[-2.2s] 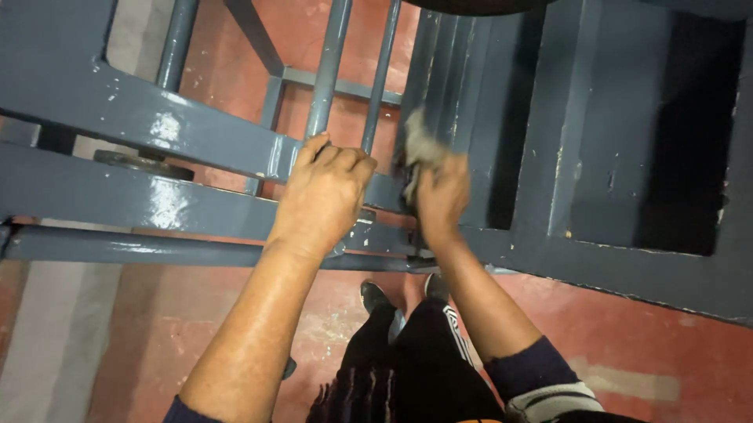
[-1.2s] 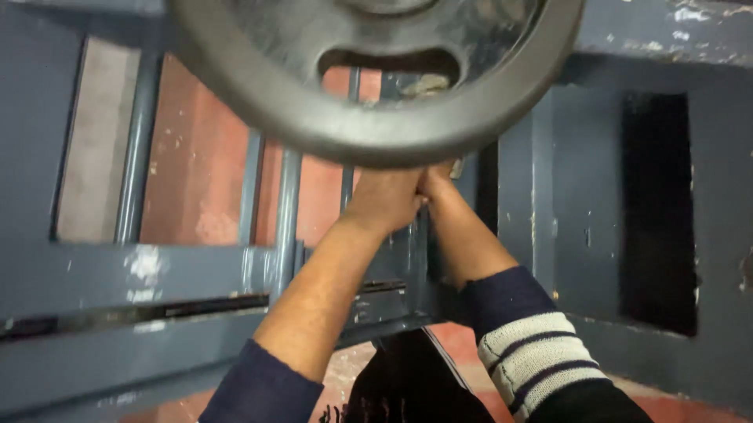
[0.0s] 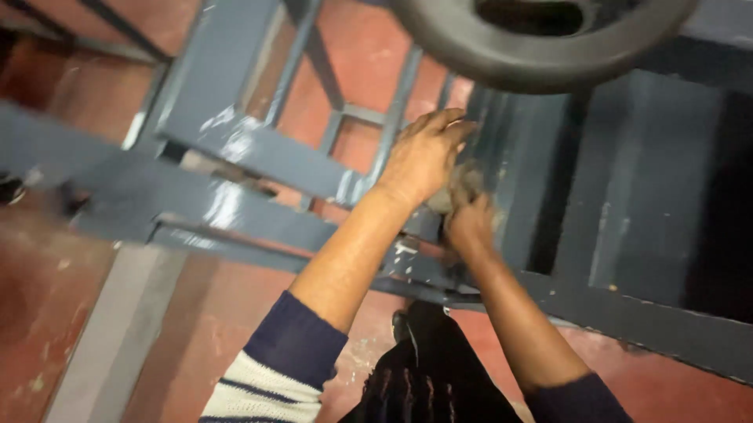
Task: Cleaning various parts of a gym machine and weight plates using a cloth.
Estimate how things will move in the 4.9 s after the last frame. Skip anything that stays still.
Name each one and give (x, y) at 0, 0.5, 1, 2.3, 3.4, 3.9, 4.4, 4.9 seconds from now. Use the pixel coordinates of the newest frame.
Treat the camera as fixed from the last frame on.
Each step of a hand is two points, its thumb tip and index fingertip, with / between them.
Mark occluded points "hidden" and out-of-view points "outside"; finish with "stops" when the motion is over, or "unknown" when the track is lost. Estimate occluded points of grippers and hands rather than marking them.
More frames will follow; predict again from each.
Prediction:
crumpled grey-beige cleaning cloth with red patch: (466, 190) (400, 205) (216, 164) (334, 243) (402, 278) (416, 272) (403, 267) (373, 283)
left hand: (454, 148)/(466, 123) (355, 185)/(338, 151) (252, 249)/(203, 221) (288, 289)/(259, 258) (340, 320)/(326, 289) (386, 314)/(375, 275) (384, 295)/(363, 260) (377, 314)/(327, 306)
right hand: (461, 213)/(458, 185) (404, 228)/(394, 194) (251, 216)/(214, 167) (362, 275)/(329, 253) (403, 298)/(388, 279) (413, 298)/(397, 279) (409, 303)/(389, 279) (379, 309)/(369, 286)

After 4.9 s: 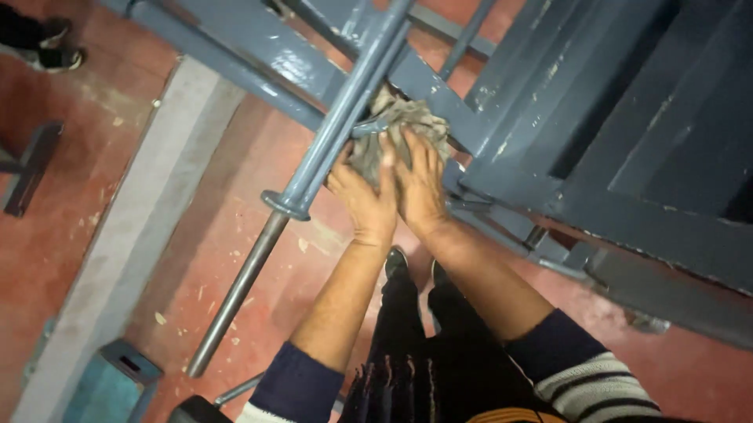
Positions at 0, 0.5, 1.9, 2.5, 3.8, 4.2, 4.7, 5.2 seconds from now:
crumpled grey-beige cleaning cloth with red patch: (398, 135) (399, 169) (399, 169) (684, 195) outside outside outside outside
left hand: (397, 162)/(349, 144) (355, 151)/(335, 144) (389, 177)/(404, 178) (676, 260)/(705, 223) outside outside outside outside
right hand: (398, 170)/(392, 143) (400, 197)/(400, 158) (402, 214)/(401, 185) outside outside outside outside outside

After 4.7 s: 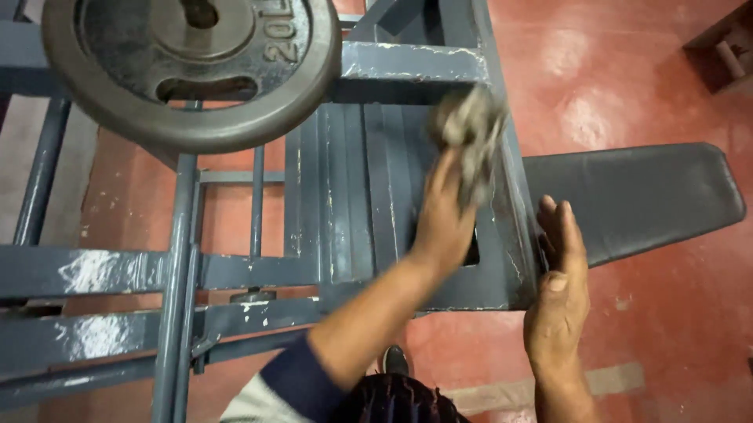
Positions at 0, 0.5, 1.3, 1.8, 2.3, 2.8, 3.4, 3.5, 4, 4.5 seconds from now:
crumpled grey-beige cleaning cloth with red patch: (468, 135) (500, 211) (496, 260) (475, 292) (544, 338) (524, 289) (541, 211) (535, 274) (543, 304) (542, 323)
left hand: (478, 197)/(472, 152) (488, 252)/(495, 206) (484, 313)/(516, 278) (455, 347)/(477, 322) (507, 398)/(508, 356) (540, 391)/(507, 320) (531, 330)/(487, 240) (531, 329)/(485, 240) (486, 292)/(495, 241) (460, 346)/(487, 311)
right hand: (560, 275)/(570, 204) (562, 276)/(577, 207) (628, 332)/(589, 221) (630, 358)/(572, 234) (587, 381)/(635, 338) (525, 308)/(552, 265) (547, 251)/(524, 221) (542, 283)/(527, 245) (519, 323)/(559, 293) (518, 351)/(565, 338)

